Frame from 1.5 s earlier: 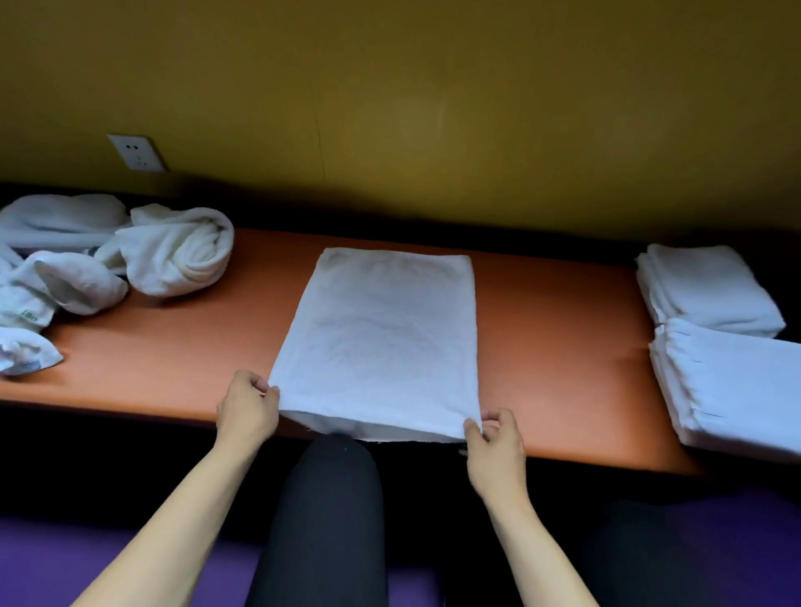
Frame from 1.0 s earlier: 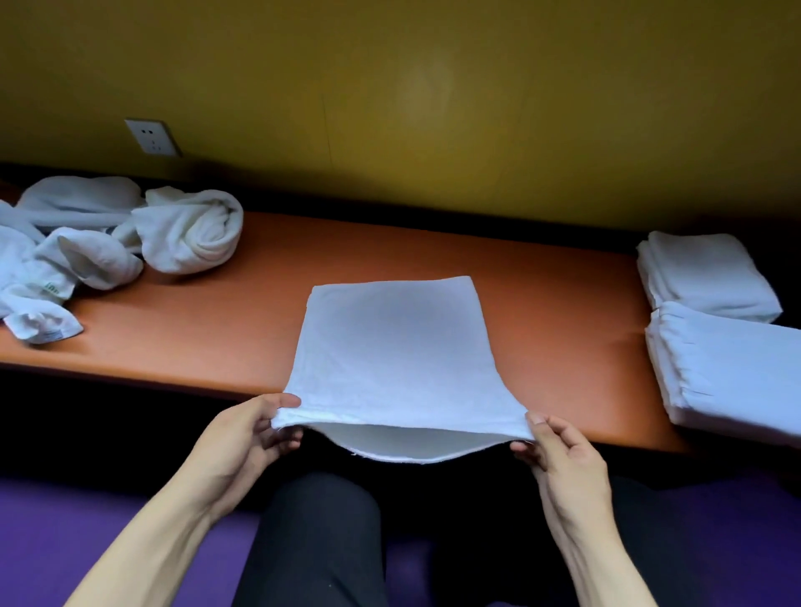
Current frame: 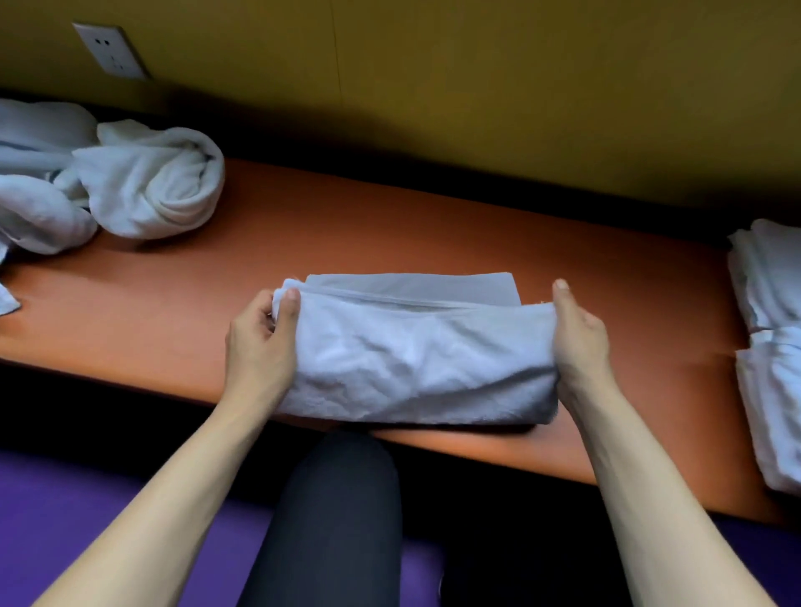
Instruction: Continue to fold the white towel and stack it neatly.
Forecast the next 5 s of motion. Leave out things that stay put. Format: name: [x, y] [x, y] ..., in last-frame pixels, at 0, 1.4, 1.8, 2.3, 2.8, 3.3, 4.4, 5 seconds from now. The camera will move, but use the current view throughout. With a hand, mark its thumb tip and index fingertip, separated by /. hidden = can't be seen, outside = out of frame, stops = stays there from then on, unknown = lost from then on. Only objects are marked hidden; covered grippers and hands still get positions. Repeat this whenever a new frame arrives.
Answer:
small white towel: [416, 352] [410, 341] [366, 320] [362, 342] [389, 354] [383, 358] [591, 302] [773, 267]
left hand: [291, 290]/[280, 329] [313, 370]/[304, 337] [276, 361]/[275, 323] [300, 374]/[276, 342] [307, 333]/[299, 312] [314, 368]/[297, 342] [668, 278]/[648, 248] outside
right hand: [555, 281]/[544, 309] [489, 316]/[477, 316] [316, 321]/[311, 314] [358, 331]/[349, 309] [404, 368]/[405, 352] [426, 345]/[456, 336] outside outside

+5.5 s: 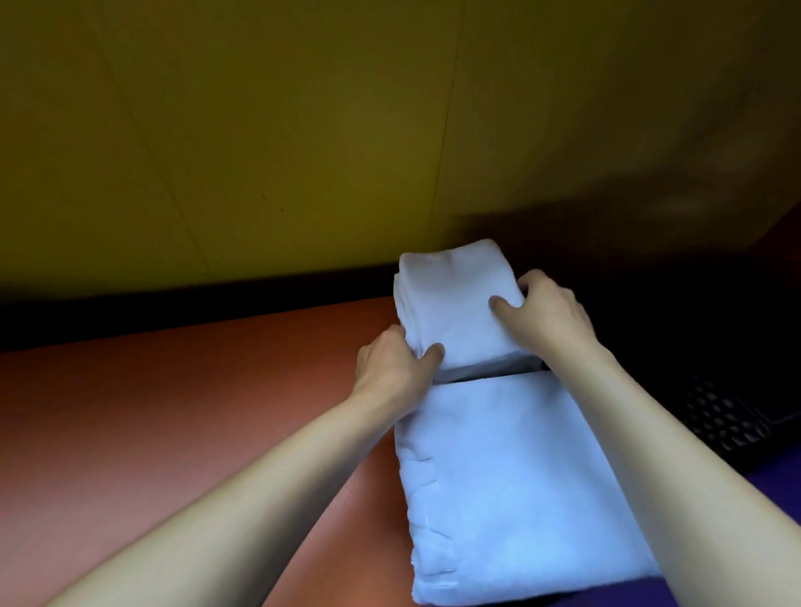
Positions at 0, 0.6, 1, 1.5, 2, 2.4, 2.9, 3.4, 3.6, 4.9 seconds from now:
small white towel: [461, 304] [463, 295] [484, 294] stops
left hand: [437, 340]/[415, 350] [435, 350]/[440, 324] [314, 438]/[326, 393] outside outside outside outside outside outside outside
right hand: [498, 298]/[518, 290] [498, 313]/[502, 293] [386, 397]/[386, 350] [118, 582]/[129, 499] outside outside outside outside outside outside

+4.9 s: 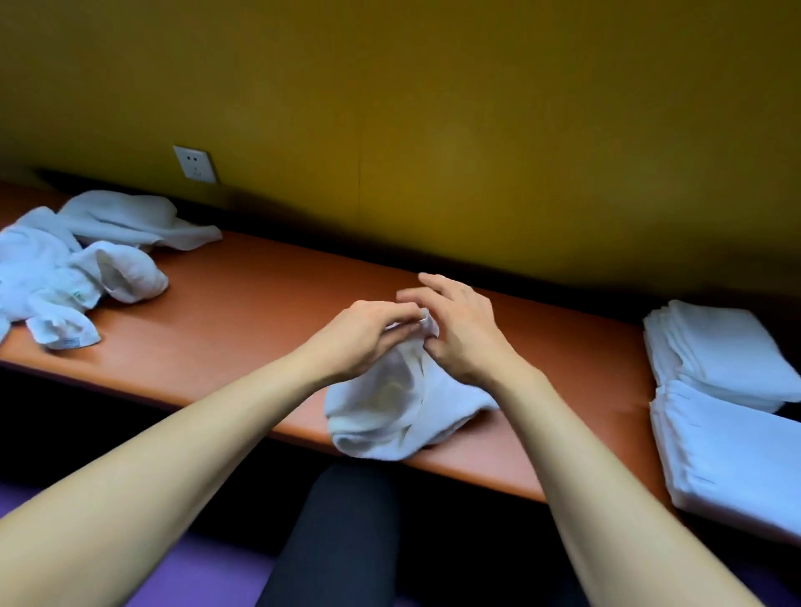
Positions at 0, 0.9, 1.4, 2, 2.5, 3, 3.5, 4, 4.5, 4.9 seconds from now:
white towel with faint stains: [400, 400] [447, 344] [486, 353] [452, 457] [401, 395] [426, 375] [417, 382] [406, 372] [403, 379] [399, 381]
left hand: [421, 325]/[423, 334] [419, 267]/[348, 255] [259, 269]/[247, 267] [111, 241]/[92, 255] [245, 275]/[240, 271] [345, 268]/[340, 253] [263, 306]/[257, 296] [255, 288]/[250, 280] [338, 328]/[334, 305] [352, 332]/[349, 306]
right hand: [429, 340]/[403, 297] [568, 260]/[621, 261] [735, 260]/outside outside [614, 349]/[615, 351] [614, 303]/[614, 285] [448, 355]/[457, 337] [451, 356]/[460, 336] [487, 314]/[484, 301] [513, 290]/[511, 286]

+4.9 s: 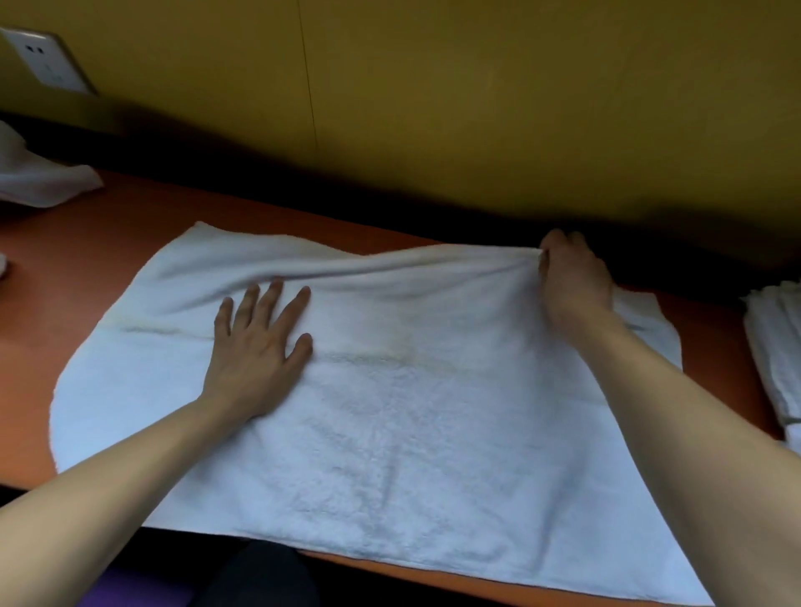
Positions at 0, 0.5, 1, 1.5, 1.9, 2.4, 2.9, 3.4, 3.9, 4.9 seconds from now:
white towel with faint stains: [382, 400] [393, 390] [392, 385] [407, 398] [409, 405] [409, 405] [421, 398] [542, 460] [427, 463] [334, 397]
left hand: [304, 336]/[301, 291] [256, 284]/[237, 253] [179, 333]/[159, 301] [107, 395]/[92, 392] [117, 430]/[84, 367] [576, 534]/[579, 471] [641, 576]/[652, 579] outside [535, 546]/[519, 591] [108, 462]/[120, 508]
right hand: [557, 258]/[553, 252] [576, 317]/[604, 291] [575, 316]/[606, 290] [533, 359]/[546, 327] [534, 373]/[545, 339] [623, 381]/[635, 347] [652, 349]/[678, 350] outside [643, 226]/[632, 227] [335, 309]/[325, 302]

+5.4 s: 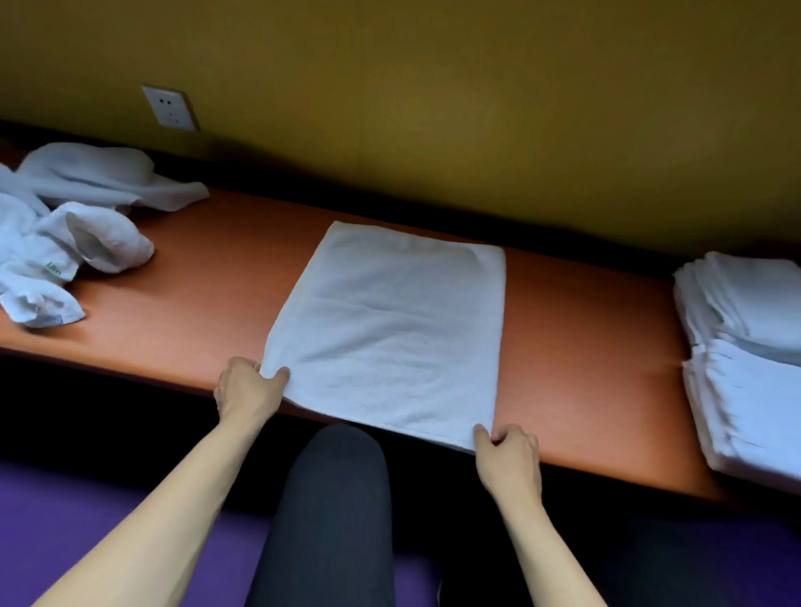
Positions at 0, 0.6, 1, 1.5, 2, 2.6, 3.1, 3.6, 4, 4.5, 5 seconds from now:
white towel with faint stains: [394, 332] [420, 379] [422, 368] [413, 339] [414, 336] [408, 332] [355, 313] [346, 325] [364, 341] [512, 326] [711, 340]
left hand: [288, 371]/[263, 379] [289, 427]/[290, 389] [313, 400]/[303, 390] [309, 299]/[303, 306] [348, 328]/[337, 304] [341, 357]/[335, 332] [318, 363]/[317, 335] [299, 337]/[293, 334] [332, 341]/[304, 324] [483, 324]/[457, 294] [693, 374]/[682, 299]
right hand: [478, 426]/[488, 442] [560, 455]/[556, 452] [552, 425]/[567, 404] [533, 296]/[529, 303] [510, 316]/[520, 314] [503, 336]/[502, 340] [353, 290]/[344, 300] [382, 318]/[383, 308] [400, 334]/[403, 339] [556, 321]/[555, 320] [759, 337]/[752, 337]

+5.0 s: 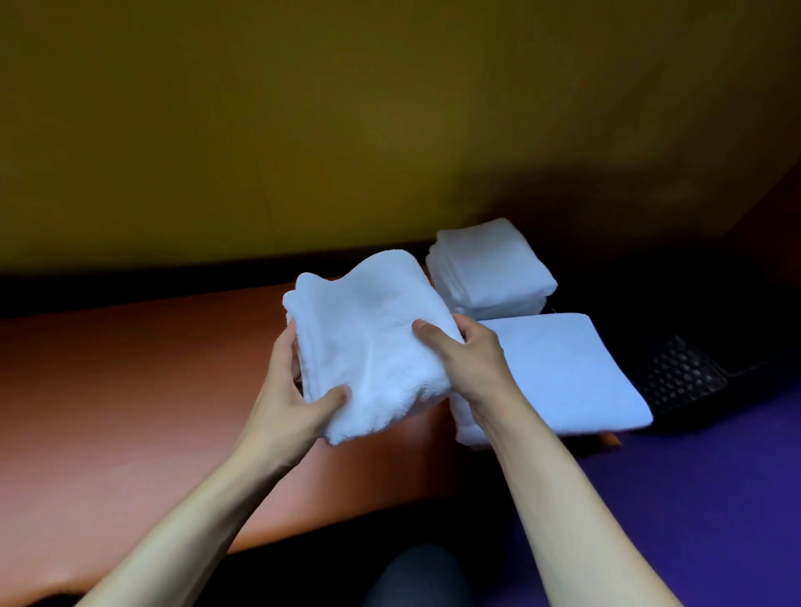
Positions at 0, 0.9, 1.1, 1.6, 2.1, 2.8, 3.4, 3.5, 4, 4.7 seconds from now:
white towel with faint stains: [369, 344] [477, 251] [483, 253] [484, 251] [484, 251] hidden hidden hidden hidden hidden
left hand: [347, 394]/[318, 315] [476, 281]/[472, 266] [480, 292]/[478, 269] [434, 320]/[435, 292] [253, 422]/[260, 387] outside outside outside outside outside
right hand: [416, 322]/[421, 321] [503, 271]/[510, 252] [510, 277]/[519, 256] [478, 307]/[482, 278] [314, 391]/[316, 342] outside outside outside outside outside

